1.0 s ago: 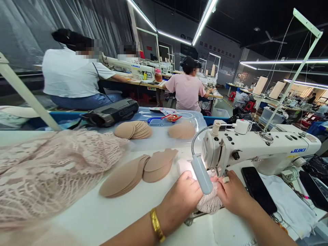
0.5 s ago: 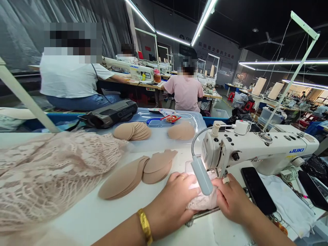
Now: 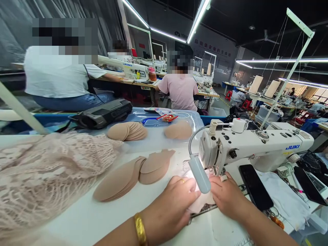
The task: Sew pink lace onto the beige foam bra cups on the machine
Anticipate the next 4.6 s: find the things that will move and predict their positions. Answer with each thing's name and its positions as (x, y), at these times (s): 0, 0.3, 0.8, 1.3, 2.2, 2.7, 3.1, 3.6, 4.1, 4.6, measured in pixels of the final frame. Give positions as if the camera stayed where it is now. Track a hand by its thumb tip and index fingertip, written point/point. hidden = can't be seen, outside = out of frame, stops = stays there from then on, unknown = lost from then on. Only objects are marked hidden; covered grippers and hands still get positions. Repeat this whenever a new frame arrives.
pink lace piece with foam cup: (201, 195) (202, 193) (203, 191) (203, 192) (206, 191) (205, 190) (196, 180) (193, 177) (190, 170) (178, 172)
left hand: (182, 212)/(194, 206) (185, 201)/(198, 202) (192, 195)/(199, 196) (189, 195)/(199, 196) (191, 193)/(201, 194) (190, 193)/(197, 196) (197, 207)/(201, 218) (194, 195)/(194, 205) (191, 180)/(192, 188) outside
right hand: (216, 191)/(207, 190) (215, 193)/(204, 191) (214, 189)/(205, 187) (216, 190)/(207, 187) (219, 182)/(212, 181) (218, 184)/(211, 184) (216, 202)/(214, 207) (216, 194)/(215, 201) (213, 189)/(211, 194) (216, 187)/(212, 187)

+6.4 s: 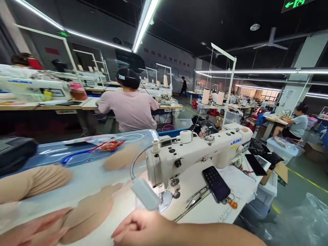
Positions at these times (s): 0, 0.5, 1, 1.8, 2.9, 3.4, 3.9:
pink lace piece: hidden hidden outside outside outside (135, 234) (144, 229)
beige foam bra cup: hidden hidden outside outside (141, 240) (143, 230) (143, 219)

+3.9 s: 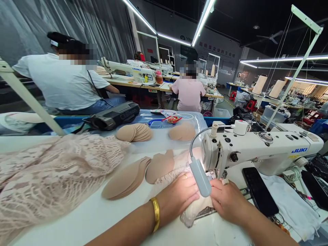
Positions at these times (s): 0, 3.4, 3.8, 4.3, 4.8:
pink lace piece: (190, 195) outside (208, 231) (212, 227) (216, 224)
beige foam bra cup: (190, 186) (190, 238) (202, 222) (206, 216) (210, 210)
right hand: (215, 197)/(208, 200) outside/(204, 202) (203, 220)/(200, 225) (214, 198)/(211, 206) (216, 192)/(208, 199)

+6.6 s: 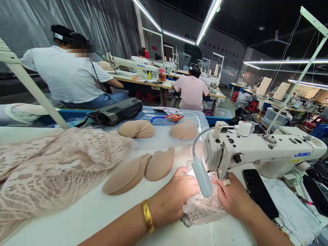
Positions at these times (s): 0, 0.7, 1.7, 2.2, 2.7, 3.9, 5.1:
pink lace piece: (202, 202) (199, 195) (196, 192) (195, 189) (195, 190) (197, 191) (195, 183)
beige foam bra cup: (197, 188) (197, 188) (196, 197) (194, 194) (194, 195) (194, 193) (193, 180)
left hand: (197, 202)/(204, 203) (191, 199)/(196, 198) unknown
right hand: (222, 187)/(212, 187) (215, 195)/(209, 185) (216, 194)/(213, 201) (214, 192)/(211, 196) (213, 192)/(208, 191) (218, 185)/(213, 184) (216, 201)/(215, 209)

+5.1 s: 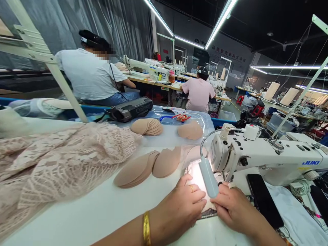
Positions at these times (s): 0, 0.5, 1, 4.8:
pink lace piece: (199, 183) (196, 175) (189, 161) hidden
beige foam bra cup: (198, 180) (195, 171) (184, 157) hidden
left hand: (201, 205)/(200, 211) (200, 188)/(198, 195) (179, 172)/(180, 175) unknown
right hand: (219, 203)/(218, 211) (218, 192)/(216, 197) (220, 193)/(217, 198) (240, 200)/(235, 205)

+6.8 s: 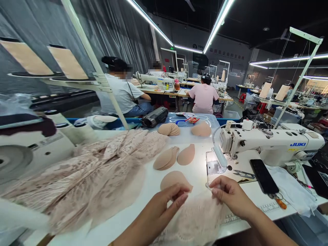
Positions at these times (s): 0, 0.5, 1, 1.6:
pink lace piece: (195, 219) (202, 211) (202, 207) (217, 209)
beige foam bra cup: (174, 182) (166, 156) stops
beige foam bra cup: (186, 155) (186, 155) (192, 172) (203, 205)
left hand: (184, 195)/(188, 196) (178, 159)/(183, 155) unknown
right hand: (210, 190)/(210, 189) (212, 182)/(214, 182) (215, 177)/(216, 177) (218, 186)/(217, 182)

